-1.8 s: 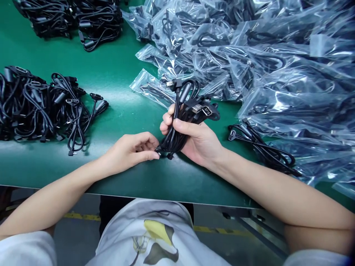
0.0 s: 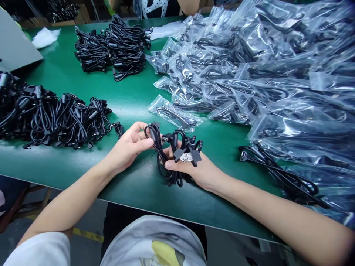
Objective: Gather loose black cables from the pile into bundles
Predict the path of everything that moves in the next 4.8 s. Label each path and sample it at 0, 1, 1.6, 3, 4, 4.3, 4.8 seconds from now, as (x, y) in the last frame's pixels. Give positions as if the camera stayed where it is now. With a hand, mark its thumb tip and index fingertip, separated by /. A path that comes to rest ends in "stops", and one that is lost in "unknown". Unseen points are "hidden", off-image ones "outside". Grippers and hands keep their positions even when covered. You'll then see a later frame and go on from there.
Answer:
bundle of black cables: (183, 155) (178, 160) (176, 160) (197, 138) (199, 142) (193, 142) (194, 142)
coiled black cable: (158, 149) (161, 151) (162, 152) (190, 129) (191, 134) (187, 133) (187, 133)
left hand: (157, 139)/(150, 133) (159, 142)/(152, 140) (159, 143)/(154, 143) (172, 164)/(168, 164) (173, 162)/(169, 168) (174, 165)/(171, 171) (170, 165)/(170, 171)
right hand: (163, 167)/(165, 155) (173, 169)/(174, 164) (169, 167)/(172, 164) (183, 137)/(181, 131) (185, 145)/(184, 144) (179, 137)/(182, 140) (180, 140)/(178, 132)

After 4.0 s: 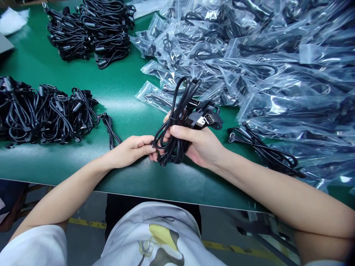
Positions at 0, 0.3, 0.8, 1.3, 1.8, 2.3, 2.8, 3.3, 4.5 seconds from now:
bundle of black cables: (184, 126) (180, 127) (181, 127) (163, 116) (170, 117) (193, 158) (158, 182) (162, 184) (200, 107)
coiled black cable: (175, 117) (172, 117) (173, 117) (158, 107) (123, 103) (122, 115) (119, 114) (114, 115) (124, 113)
left hand: (161, 148)/(159, 155) (163, 151)/(161, 157) (159, 152)/(160, 157) (141, 141)/(145, 134) (133, 131)/(134, 126) (135, 128)/(139, 128) (131, 126)/(133, 123) (129, 122)/(130, 124) (139, 140)/(141, 139)
right hand: (168, 128)/(169, 128) (166, 122)/(169, 125) (167, 125)/(165, 118) (151, 111)/(155, 102) (154, 114)/(156, 104) (154, 141)/(150, 141) (145, 173)/(143, 180) (146, 165)/(140, 175) (155, 116)/(163, 109)

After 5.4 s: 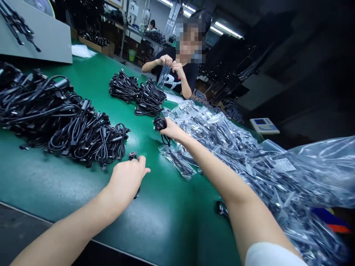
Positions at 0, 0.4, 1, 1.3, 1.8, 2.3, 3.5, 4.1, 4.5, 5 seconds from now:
bundle of black cables: (161, 128) (143, 114) (150, 116) stops
bunch of coiled black cables: (134, 170) (135, 172) (169, 190) (178, 189) (177, 186) (174, 185) (176, 183) (175, 183) (176, 183) (175, 180)
left hand: (147, 168)/(139, 166) (142, 174)/(138, 164) (164, 184)/(169, 182) (170, 177)/(166, 173) (172, 182)/(166, 173) (173, 182)/(165, 172) (173, 180)/(167, 171) (175, 181)/(163, 168) (175, 180)/(166, 169) (171, 176)/(165, 163)
right hand: (160, 132)/(158, 123) (143, 123)/(142, 108) (161, 186)/(157, 189) (169, 192)/(165, 187) (174, 190)/(170, 192) (166, 193)/(165, 189) (168, 191)/(164, 180) (167, 190)/(166, 190) (167, 190)/(166, 192) (174, 187)/(164, 178)

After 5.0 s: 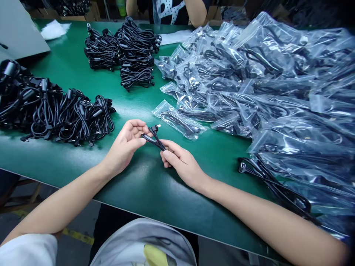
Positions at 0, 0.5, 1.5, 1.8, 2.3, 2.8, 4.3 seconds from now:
bunch of coiled black cables: (158, 142) (158, 148) (181, 135) (183, 135) (185, 136) (184, 144) (180, 155)
left hand: (150, 138)/(144, 125) (149, 135)/(150, 128) (167, 160)/(162, 162) (167, 159)/(163, 160) (165, 159)/(162, 159) (165, 160)/(161, 160) (103, 116)/(96, 107)
right hand: (162, 150)/(154, 143) (158, 159)/(153, 150) (172, 136)/(178, 135) (173, 140)/(179, 137) (174, 144)/(178, 138) (167, 159)/(170, 155) (162, 145)/(163, 151)

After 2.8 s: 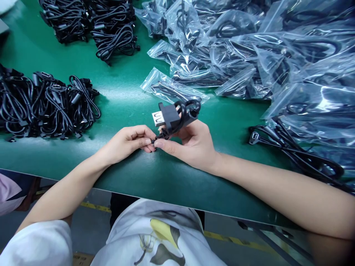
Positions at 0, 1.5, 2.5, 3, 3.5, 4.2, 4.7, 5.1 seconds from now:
bunch of coiled black cables: (176, 120) (171, 135) (161, 148) (160, 147) (160, 145) (160, 146) (161, 140) (183, 107)
left hand: (157, 143)/(153, 143) (83, 103)/(73, 94) (137, 115)/(142, 111) (149, 130)/(136, 131) (144, 122)/(141, 123) (140, 118)/(136, 111) (136, 114)/(141, 109) (164, 155)/(152, 149)
right hand: (153, 143)/(159, 136) (148, 126)/(152, 133) (139, 147)/(140, 154) (138, 147)/(142, 153) (139, 145)/(142, 151) (139, 147)/(140, 146) (143, 138)/(141, 143) (161, 111)/(162, 109)

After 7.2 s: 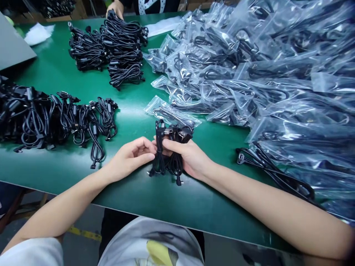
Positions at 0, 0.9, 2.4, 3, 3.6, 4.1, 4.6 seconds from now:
bunch of coiled black cables: (171, 149) (166, 154) (161, 163) (162, 162) (162, 158) (172, 145) (176, 139)
left hand: (158, 155)/(153, 155) (150, 145)/(151, 136) (146, 142)/(139, 139) (149, 142)/(141, 140) (145, 140)/(147, 140) (156, 153)/(150, 150) (167, 173)/(157, 171)
right hand: (160, 142)/(159, 139) (153, 150)/(159, 150) (146, 162)/(157, 161) (147, 160)/(156, 160) (148, 159)/(151, 155) (158, 143)/(161, 141) (161, 138)/(168, 138)

